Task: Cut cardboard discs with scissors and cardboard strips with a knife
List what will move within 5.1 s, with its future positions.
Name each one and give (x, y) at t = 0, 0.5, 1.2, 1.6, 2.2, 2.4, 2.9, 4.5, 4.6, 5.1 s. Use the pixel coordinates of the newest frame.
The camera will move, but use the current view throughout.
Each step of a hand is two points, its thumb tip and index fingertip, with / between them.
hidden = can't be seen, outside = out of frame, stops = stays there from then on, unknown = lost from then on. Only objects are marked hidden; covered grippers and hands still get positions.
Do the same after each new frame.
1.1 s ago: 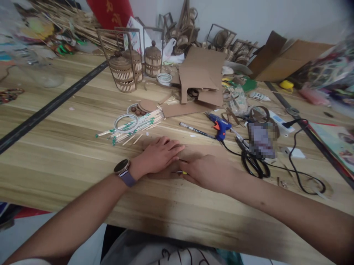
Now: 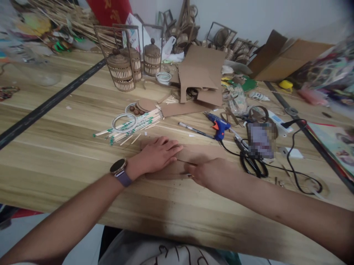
black and yellow utility knife: (191, 175) (207, 175) (174, 172) (173, 173) (167, 173) (167, 174) (170, 174) hidden (169, 174) (198, 176)
right hand: (199, 172)/(192, 172) (204, 175)/(203, 173) (173, 176)/(175, 169) (172, 175)/(174, 168) (180, 172)/(171, 167) (178, 171)/(172, 165) (184, 172)/(178, 172) unknown

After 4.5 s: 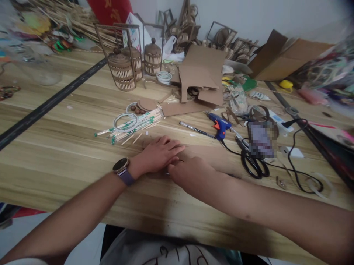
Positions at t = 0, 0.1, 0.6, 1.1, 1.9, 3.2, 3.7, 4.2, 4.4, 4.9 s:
black and yellow utility knife: hidden (171, 173) (200, 176) (176, 173) (166, 173) (195, 173) (180, 174) (165, 174) (166, 174) (161, 174)

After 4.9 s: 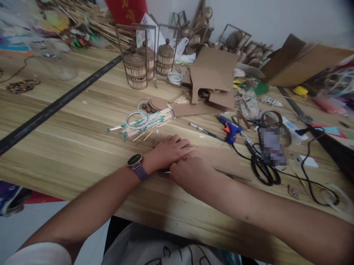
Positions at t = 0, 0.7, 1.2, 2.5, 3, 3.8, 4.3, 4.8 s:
black and yellow utility knife: (169, 173) (179, 174) (178, 176) (168, 175) (211, 176) (170, 175) (169, 174) (221, 174)
right hand: (181, 169)/(180, 170) (192, 169)/(187, 169) (180, 176)/(183, 174) (182, 171)/(179, 172) (205, 176)/(201, 170) (176, 172)/(177, 171) (181, 170)/(178, 172) (215, 172)/(215, 168)

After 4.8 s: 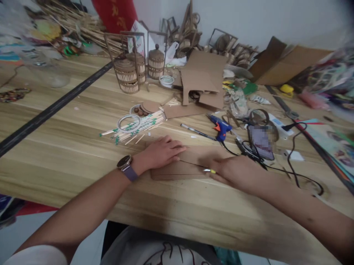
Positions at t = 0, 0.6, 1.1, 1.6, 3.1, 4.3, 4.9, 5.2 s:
black and yellow utility knife: (213, 172) (212, 147) stops
rectangular cardboard sheet: (191, 158) (187, 162) (187, 161) (188, 165) (187, 167) (197, 209) (190, 171) (182, 176)
long tapered cardboard strip: hidden hidden hidden hidden hidden (178, 158) (225, 91) (225, 91)
left hand: (179, 158)/(185, 149) (176, 156)/(182, 150) (176, 155)/(180, 150) (180, 173)/(175, 169) (156, 159)/(164, 164) (154, 198)/(156, 196) (152, 180)/(168, 176) (159, 185)/(169, 182)

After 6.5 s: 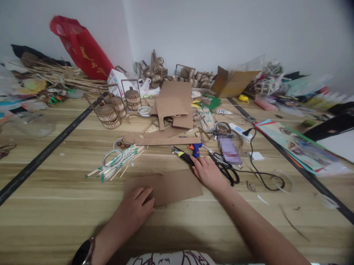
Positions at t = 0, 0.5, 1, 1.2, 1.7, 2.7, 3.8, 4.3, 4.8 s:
black and yellow utility knife: (188, 158) (211, 178) (228, 202) (230, 204) (232, 211) (222, 202) (215, 198) (212, 201) (211, 197)
rectangular cardboard sheet: (164, 188) (166, 187) (166, 186) (165, 185) (162, 186) (162, 178) (162, 176) (162, 177) (160, 182)
left hand: (149, 203)/(152, 202) (165, 200)/(162, 196) (172, 201)/(175, 177) (171, 200)/(176, 177) (164, 199)/(175, 179) (167, 193)/(180, 180) (170, 192)/(179, 181) stops
right hand: (194, 166)/(191, 157) (212, 183)/(206, 181) (229, 201)/(221, 203) (226, 198)/(224, 208) (227, 204)/(224, 209) (221, 210)/(210, 195) (220, 206)/(209, 192) (216, 209)/(207, 194) (214, 202)/(205, 187)

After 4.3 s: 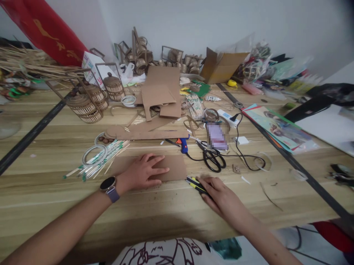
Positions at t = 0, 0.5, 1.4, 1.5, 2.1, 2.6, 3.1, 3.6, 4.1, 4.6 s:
black and yellow utility knife: (199, 187) (198, 183) (187, 166) (185, 163) (184, 163) (183, 167) (178, 172) (173, 177) (166, 186) (164, 186)
left hand: (160, 182)/(168, 170) (162, 183)/(168, 169) (156, 176)/(159, 161) (157, 172)/(160, 159) (155, 167)/(160, 159) stops
right hand: (204, 193)/(195, 181) (202, 187)/(193, 175) (191, 172)/(185, 161) (189, 168)/(183, 157) (189, 168)/(183, 158) (188, 173)/(182, 163) (185, 178)/(178, 167) (180, 185)/(173, 173) (176, 193)/(168, 181) (171, 194)/(164, 181)

